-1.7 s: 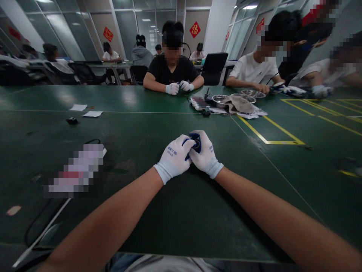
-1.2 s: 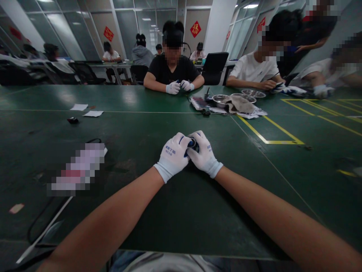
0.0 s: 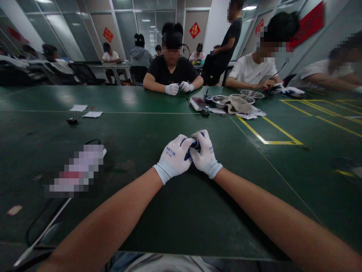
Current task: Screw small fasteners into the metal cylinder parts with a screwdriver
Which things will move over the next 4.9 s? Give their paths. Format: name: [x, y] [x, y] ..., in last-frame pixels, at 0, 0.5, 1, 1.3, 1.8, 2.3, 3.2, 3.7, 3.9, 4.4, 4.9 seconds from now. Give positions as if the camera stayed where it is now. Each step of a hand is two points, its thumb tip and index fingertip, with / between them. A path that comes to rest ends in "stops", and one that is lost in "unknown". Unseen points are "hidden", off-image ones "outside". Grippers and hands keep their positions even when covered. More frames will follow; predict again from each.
metal cylinder part with thin shaft: [195, 144] [195, 143] [194, 141] [194, 143] [194, 144] [183, 140] [176, 137] [179, 131] stops
metal cylinder part with silver rim: hidden hidden hidden hidden hidden [253, 137] [253, 137] [239, 136] [234, 136] [225, 135] [200, 149]
left hand: [188, 152]/[194, 142] [189, 154]/[194, 144] [189, 154]/[194, 143] [188, 153]/[193, 143] [191, 154]/[195, 141] [186, 142]/[184, 134] [171, 140]/[175, 129] [185, 152]/[190, 148] [185, 153]/[187, 151] [185, 151]/[186, 149] [189, 145]/[192, 139]
right hand: [191, 148]/[189, 142] [191, 149]/[191, 144] [191, 148]/[189, 143] [190, 148]/[189, 143] [190, 148]/[190, 144] [185, 148]/[189, 126] [201, 133]/[204, 123] unknown

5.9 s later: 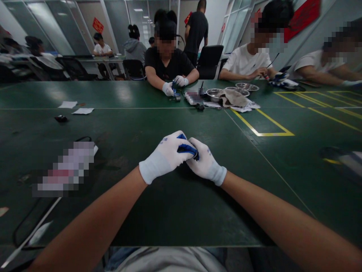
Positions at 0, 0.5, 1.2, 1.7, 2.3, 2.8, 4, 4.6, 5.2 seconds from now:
metal cylinder part with silver rim: [195, 153] [193, 149] [197, 147] [198, 145] [194, 148] [193, 150] [198, 146] [195, 144] [196, 151]
left hand: [192, 153]/[194, 155] [185, 144]/[185, 138] [183, 150]/[183, 146] [182, 150]/[184, 148] [191, 149]/[192, 150] [192, 151]/[191, 154] [183, 152]/[185, 150] [188, 144]/[191, 140] [195, 151]/[194, 154]
right hand: [184, 156]/[190, 154] [189, 153]/[190, 149] [187, 148]/[193, 139] [186, 146]/[194, 142] [186, 154]/[186, 147] [183, 155]/[188, 151] [189, 147]/[194, 140] [187, 147]/[190, 144] [185, 155]/[191, 152]

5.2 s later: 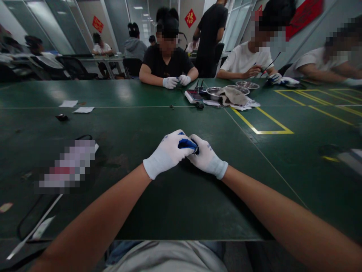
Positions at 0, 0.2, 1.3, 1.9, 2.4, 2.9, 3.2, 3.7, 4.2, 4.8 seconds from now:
metal cylinder part with silver rim: [195, 147] [194, 147] [194, 143] [165, 129] [165, 134] [170, 127] [171, 127] [176, 130] [179, 132] [181, 133]
left hand: [194, 149]/[193, 151] [192, 149]/[193, 152] [195, 150]/[193, 139] [167, 133]/[166, 123] [165, 137]/[168, 129] [169, 132]/[169, 122] [170, 132]/[171, 121] [175, 134]/[176, 123] [180, 137]/[179, 125] [182, 138]/[180, 126]
right hand: [185, 152]/[190, 149] [184, 153]/[190, 149] [186, 147]/[190, 122] [188, 145]/[189, 124] [188, 146]/[187, 126] [193, 131]/[196, 127] [191, 127]/[197, 121] [189, 110]/[192, 110] [179, 101]/[183, 97] [179, 102]/[186, 92]

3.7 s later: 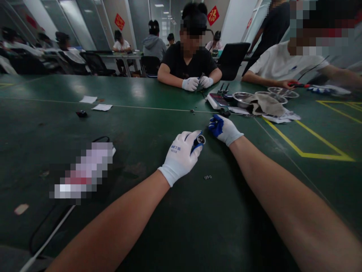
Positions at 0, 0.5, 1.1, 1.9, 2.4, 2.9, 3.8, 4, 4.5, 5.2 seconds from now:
metal cylinder part with silver rim: [200, 140] [205, 144] [206, 145] [201, 142] [193, 134] [182, 129] stops
small round metal cap: [192, 111] [192, 111] [192, 111] [192, 111] [192, 111] [192, 111] [202, 159] [206, 160] [209, 158] [214, 156]
left hand: [199, 145]/[200, 132] [206, 149]/[205, 135] [207, 151]/[205, 136] [201, 146]/[200, 134] [192, 137]/[192, 127] [183, 132]/[182, 124] [183, 129]/[182, 124] [182, 129]/[181, 125] [183, 128]/[183, 125] [185, 128]/[184, 126]
right hand: [212, 115]/[215, 116] [199, 105]/[204, 100] [199, 105]/[208, 95] [187, 120]/[185, 116] [197, 155]/[189, 143] [187, 117]/[187, 111] [203, 157]/[198, 154] [208, 158]/[203, 156] [216, 154]/[210, 150] [221, 149]/[216, 146]

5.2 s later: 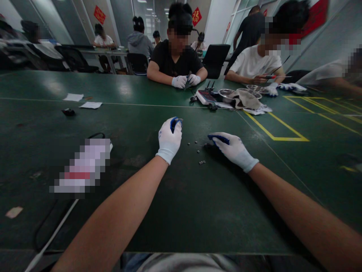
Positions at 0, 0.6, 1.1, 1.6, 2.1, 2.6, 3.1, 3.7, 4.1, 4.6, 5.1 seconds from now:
metal cylinder part with silver rim: [176, 122] [176, 122] [177, 122] [177, 122] [184, 126] [208, 135] [217, 133] [215, 132] [214, 134] stops
small round metal cap: [206, 144] hidden hidden hidden [319, 144] stops
left hand: [179, 122]/[178, 120] [179, 121]/[179, 120] [179, 121]/[178, 120] [179, 123]/[178, 120] [184, 130]/[183, 120] [196, 139]/[195, 127] [201, 153]/[200, 145] [202, 151]/[206, 150] [197, 148]/[203, 143] [206, 159]/[205, 157] [197, 147]/[204, 136]
right hand: [212, 139]/[207, 137] [214, 146]/[211, 145] [280, 138]/[279, 142] [302, 134]/[308, 135] [214, 139]/[215, 129] [203, 139]/[205, 130] [210, 135]/[213, 130] [211, 138]/[212, 130] [210, 140]/[210, 132] stops

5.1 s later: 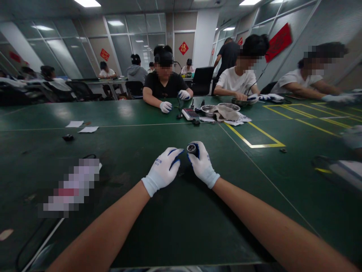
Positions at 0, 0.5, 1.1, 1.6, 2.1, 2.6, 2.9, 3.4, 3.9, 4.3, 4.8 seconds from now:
metal cylinder part with silver rim: [192, 149] [193, 147] [189, 149] [188, 150] [188, 150] [187, 151] [186, 151] [186, 151] [188, 152] [184, 153] [182, 153]
left hand: [178, 161]/[184, 151] [174, 164]/[180, 159] [174, 167]/[178, 164] [175, 169]/[178, 164] [175, 168]/[178, 165] [176, 168]/[181, 165] [176, 167]/[180, 166] [176, 167]/[179, 168] [175, 168]/[178, 168] [175, 166]/[178, 164] [175, 158]/[175, 150]
right hand: [189, 154]/[189, 148] [191, 151]/[190, 146] [187, 154]/[186, 148] [187, 155]/[184, 149] [186, 155]/[185, 149] [186, 155]/[184, 150] [185, 156]/[183, 150] [186, 156]/[183, 151] [186, 157]/[183, 150] [182, 157]/[179, 149] [178, 157]/[178, 150]

